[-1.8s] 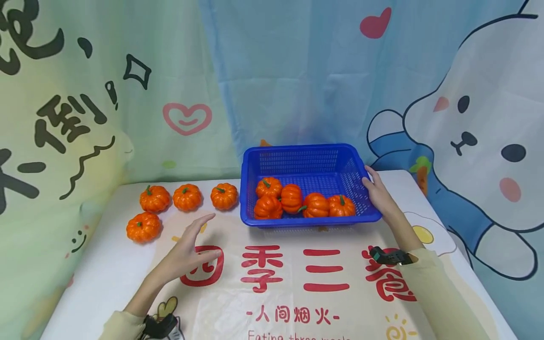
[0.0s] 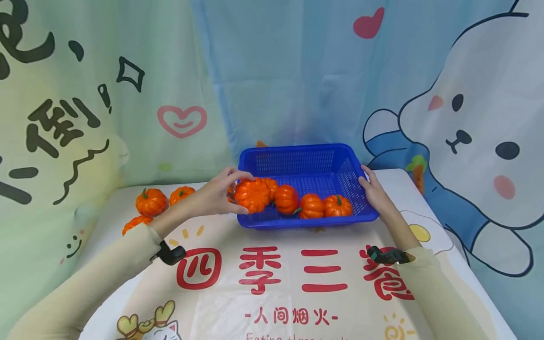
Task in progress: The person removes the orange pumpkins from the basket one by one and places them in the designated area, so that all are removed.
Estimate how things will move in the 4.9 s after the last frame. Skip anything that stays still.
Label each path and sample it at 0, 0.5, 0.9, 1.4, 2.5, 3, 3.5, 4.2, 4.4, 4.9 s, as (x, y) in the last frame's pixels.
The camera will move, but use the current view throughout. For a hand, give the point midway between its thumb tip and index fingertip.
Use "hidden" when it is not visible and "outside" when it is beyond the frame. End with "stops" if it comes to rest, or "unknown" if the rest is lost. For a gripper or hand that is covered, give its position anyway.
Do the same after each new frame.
small orange pumpkin: (252, 196) (174, 212) (173, 221) (174, 219) (169, 217) (164, 215) (162, 216) (165, 222) (165, 221) (178, 228)
left hand: (258, 196) (184, 212) (182, 221) (183, 218) (177, 213) (178, 210) (174, 209) (179, 216) (179, 217) (189, 221)

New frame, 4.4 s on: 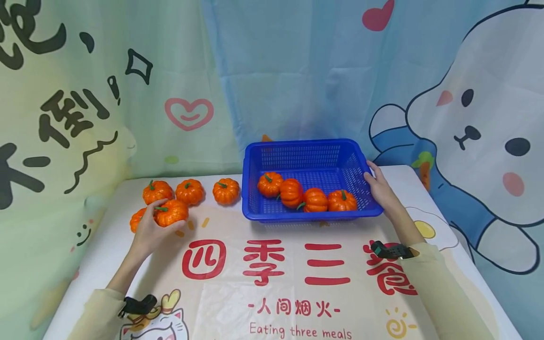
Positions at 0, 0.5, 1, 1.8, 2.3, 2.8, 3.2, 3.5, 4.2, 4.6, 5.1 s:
small orange pumpkin: (172, 213) (184, 220) stops
small orange pumpkin: (291, 193) (291, 193) (291, 193) (291, 193) (291, 193) (291, 193) (291, 193) (295, 195) (294, 193) (247, 225) (210, 215)
left hand: (185, 210) (195, 214) (194, 211) (233, 221) (261, 223) (300, 186) (305, 186) (306, 193) (302, 191) (255, 221) (220, 214)

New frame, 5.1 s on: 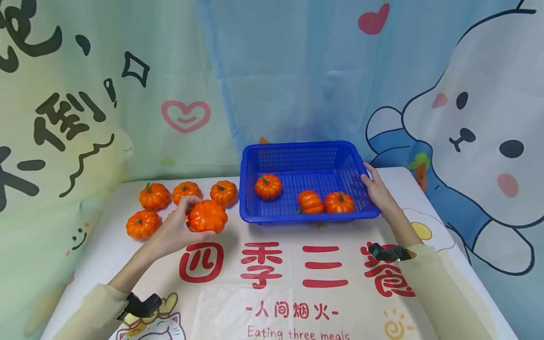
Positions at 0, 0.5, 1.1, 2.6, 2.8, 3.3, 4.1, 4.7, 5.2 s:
small orange pumpkin: (207, 217) (207, 215) (208, 215) (214, 217) (215, 217) (221, 222) stops
left hand: (218, 216) (221, 213) (220, 211) (219, 219) (220, 215) (228, 221) (227, 217) (241, 198) (276, 170)

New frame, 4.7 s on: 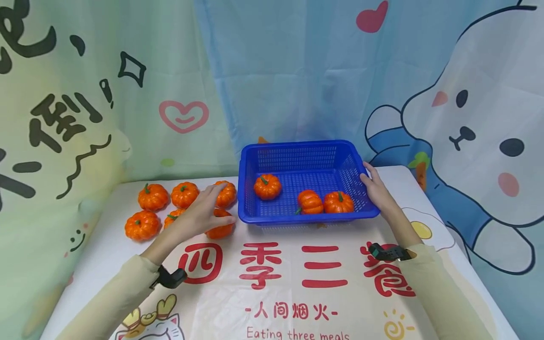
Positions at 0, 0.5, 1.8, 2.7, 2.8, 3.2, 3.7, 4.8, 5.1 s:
small orange pumpkin: (267, 187) (267, 187) (273, 187) (247, 229) (242, 235) (218, 258) (127, 264) stops
left hand: (240, 199) (275, 170) (282, 184) (258, 226) (253, 231) (229, 252) (143, 259) (137, 244) (152, 235)

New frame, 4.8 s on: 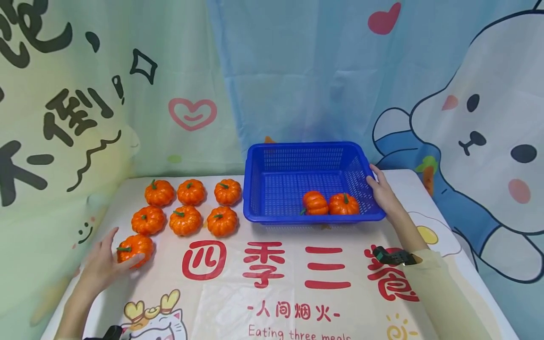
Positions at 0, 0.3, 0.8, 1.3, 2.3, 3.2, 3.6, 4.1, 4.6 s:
small orange pumpkin: (315, 203) (315, 203) (315, 203) (315, 203) (317, 204) (308, 180) (285, 177) (261, 231) (241, 271)
left hand: (143, 239) (158, 230) (215, 243) (264, 251) (326, 195) (320, 175) (299, 172) (278, 228) (260, 265)

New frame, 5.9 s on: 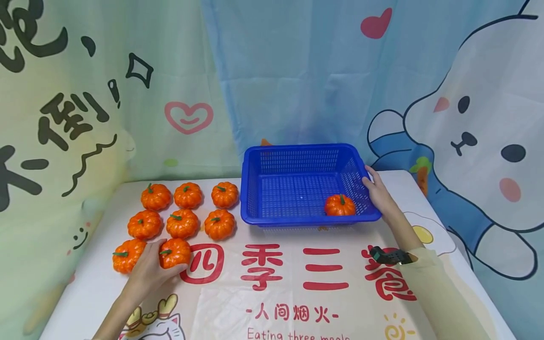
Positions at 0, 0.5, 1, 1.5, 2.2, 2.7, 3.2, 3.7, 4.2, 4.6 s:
small orange pumpkin: (340, 206) (340, 206) (340, 206) (340, 206) (340, 206) (340, 206) (340, 206) (342, 207) (340, 205) (318, 165)
left hand: (187, 249) (184, 242) (212, 254) (248, 265) unknown

